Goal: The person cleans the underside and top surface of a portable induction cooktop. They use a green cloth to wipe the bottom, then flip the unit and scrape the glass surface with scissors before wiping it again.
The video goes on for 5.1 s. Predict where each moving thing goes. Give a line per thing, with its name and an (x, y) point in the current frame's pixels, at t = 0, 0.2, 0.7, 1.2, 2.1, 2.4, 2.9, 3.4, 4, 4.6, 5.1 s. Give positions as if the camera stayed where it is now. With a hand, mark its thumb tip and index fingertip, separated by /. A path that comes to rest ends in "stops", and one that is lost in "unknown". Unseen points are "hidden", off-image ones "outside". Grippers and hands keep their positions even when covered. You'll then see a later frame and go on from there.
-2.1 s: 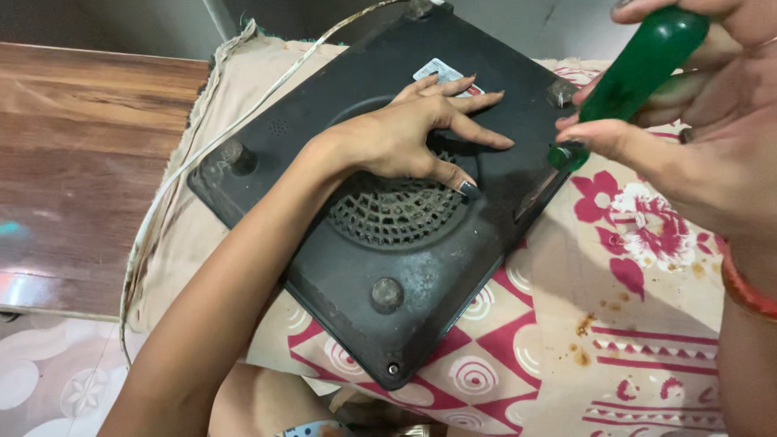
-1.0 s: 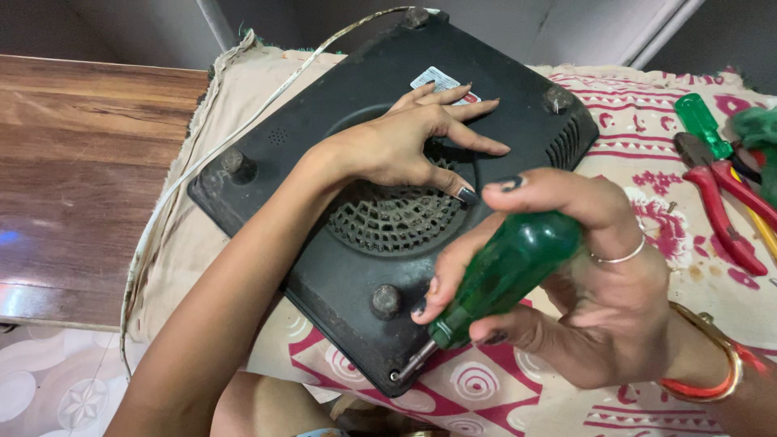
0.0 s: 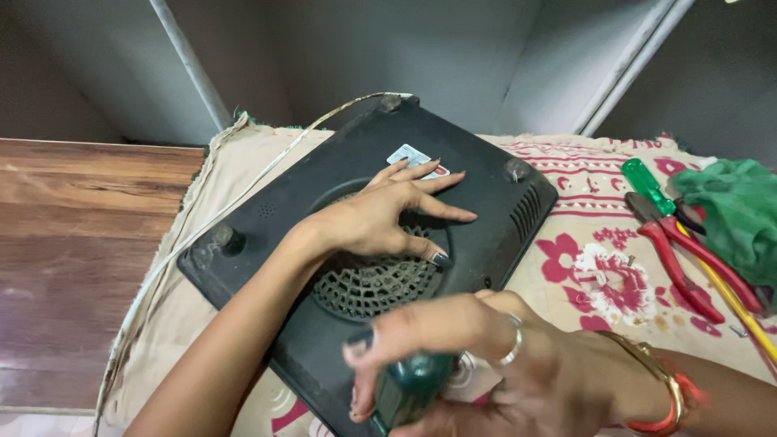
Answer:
dark green-handled screwdriver: (407, 391) (416, 416) (430, 402) (400, 419) (394, 411) (443, 407) (399, 424) (410, 414) (408, 382) (424, 382) (399, 410)
right hand: (397, 436)/(379, 352) (396, 431)/(384, 371) outside/(384, 364) outside/(381, 396) outside/(343, 357) (404, 436)/(386, 383) outside/(382, 397) outside/(396, 404) outside/(384, 370) outside/(389, 390) outside/(370, 382)

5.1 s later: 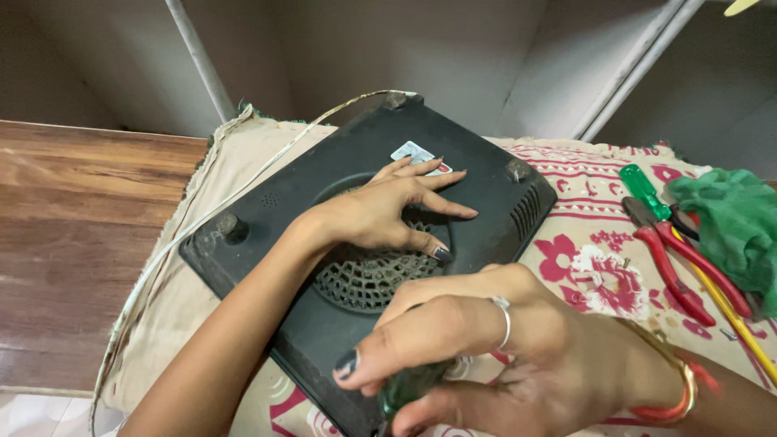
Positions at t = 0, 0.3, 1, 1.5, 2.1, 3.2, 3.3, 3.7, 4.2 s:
black induction cooktop: (374, 248) (375, 246) (371, 242) (367, 238) (343, 242) (332, 235) (332, 235) (336, 240) (343, 244)
dark green-handled screwdriver: (404, 392) (408, 385) (577, 202) (602, 235) stops
left hand: (435, 260)/(472, 219) (435, 258)/(472, 219) (317, 271)/(262, 203) (296, 264)/(216, 224) (262, 201)/(237, 153) (419, 173)/(401, 131) (418, 172)/(398, 129) (421, 174)/(401, 132) (485, 237)/(498, 196)
right hand: (415, 435)/(380, 361) (397, 432)/(370, 343) (545, 156)/(526, 156) (508, 156)/(515, 176) (520, 217)/(522, 240) (725, 321)/(736, 321) (719, 340)/(732, 344) (628, 315)/(616, 297) (536, 298)/(523, 296)

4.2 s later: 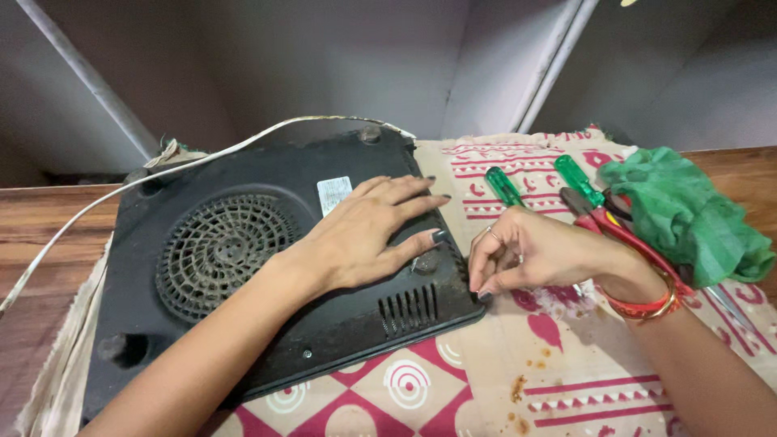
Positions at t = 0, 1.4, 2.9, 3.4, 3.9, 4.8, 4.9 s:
small silver screw: hidden hidden hidden (502, 316) (496, 308) (484, 295) (483, 295)
left hand: (429, 238)/(439, 193) (428, 240)/(438, 207) (424, 243)/(451, 235) stops
right hand: (490, 292)/(478, 292) (488, 295)/(486, 290) (483, 296)/(486, 291) (520, 321)/(513, 308) (500, 316)/(497, 311) (487, 309)/(491, 300) (485, 308)/(486, 298)

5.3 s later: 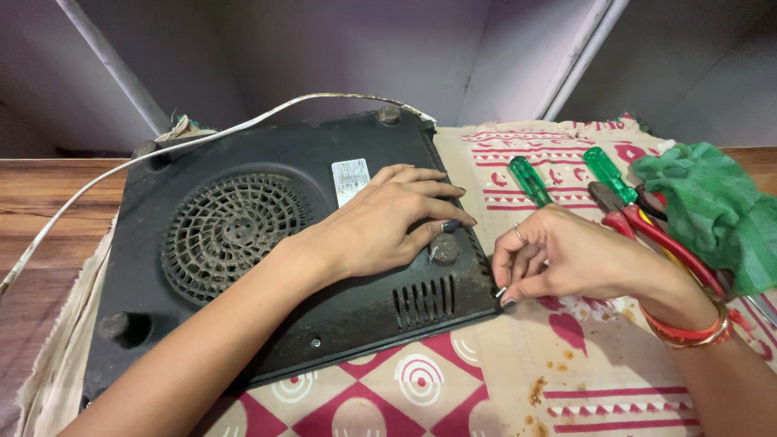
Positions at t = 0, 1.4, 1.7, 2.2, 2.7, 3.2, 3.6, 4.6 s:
right hand: (509, 300)/(505, 292) (504, 295)/(503, 291) (505, 295)/(503, 291) (507, 293)/(499, 289) (511, 294)/(505, 291) (498, 345)/(516, 325) (484, 348)/(520, 315) (510, 292)/(499, 288)

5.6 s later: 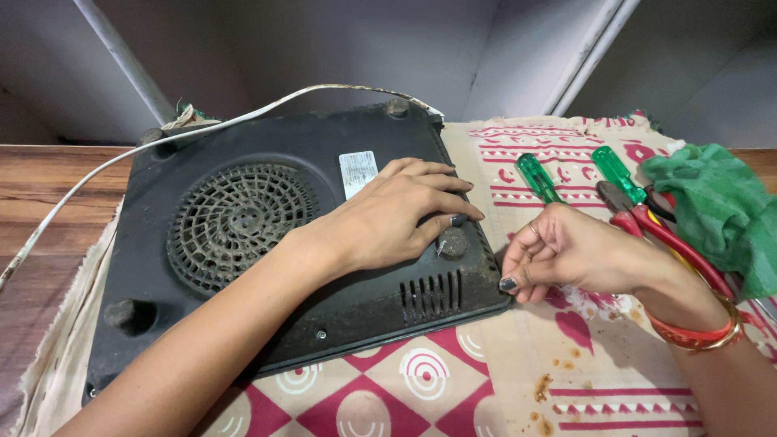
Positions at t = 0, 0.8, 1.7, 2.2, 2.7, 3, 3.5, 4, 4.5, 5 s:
small silver screw: hidden hidden hidden hidden hidden hidden (507, 287) (505, 277) (517, 270) (508, 280)
left hand: (448, 226)/(476, 216) (448, 225)/(476, 216) (446, 225)/(475, 216) (447, 224)/(476, 217) (448, 224)/(476, 216) (446, 224)/(475, 216) (438, 221)/(469, 194) (490, 327)/(485, 207) (485, 317)/(467, 215) (482, 319)/(466, 225)
right hand: (506, 282)/(507, 284) (515, 287)/(511, 291) (506, 284)/(511, 284) (505, 286)/(508, 282) (509, 282)/(511, 282) (508, 284)/(512, 285) (516, 296)/(512, 284) (522, 284)/(512, 279) stops

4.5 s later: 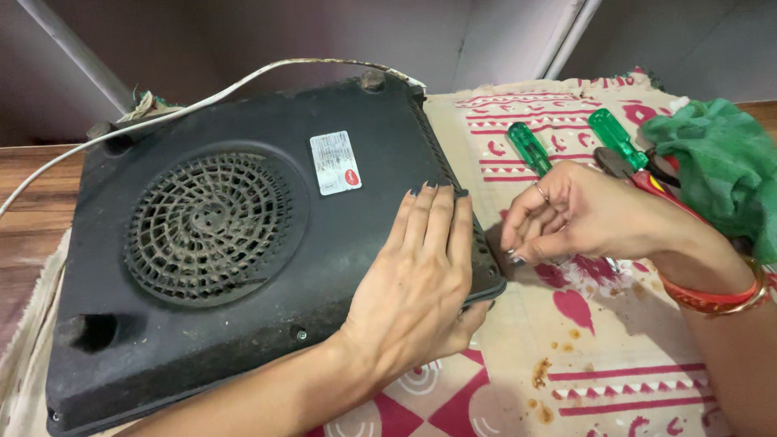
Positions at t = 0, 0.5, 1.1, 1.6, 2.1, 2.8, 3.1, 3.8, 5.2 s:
small silver screw: (511, 252) (501, 263) (495, 269) (494, 269) hidden hidden hidden hidden hidden
right hand: (525, 263)/(509, 257) (519, 263)/(497, 255) (509, 267)/(498, 263) (503, 269)/(500, 265) (498, 270)/(501, 267) (504, 267)/(509, 273) (503, 266)/(507, 274) (505, 269)/(508, 280) (507, 274)/(504, 276)

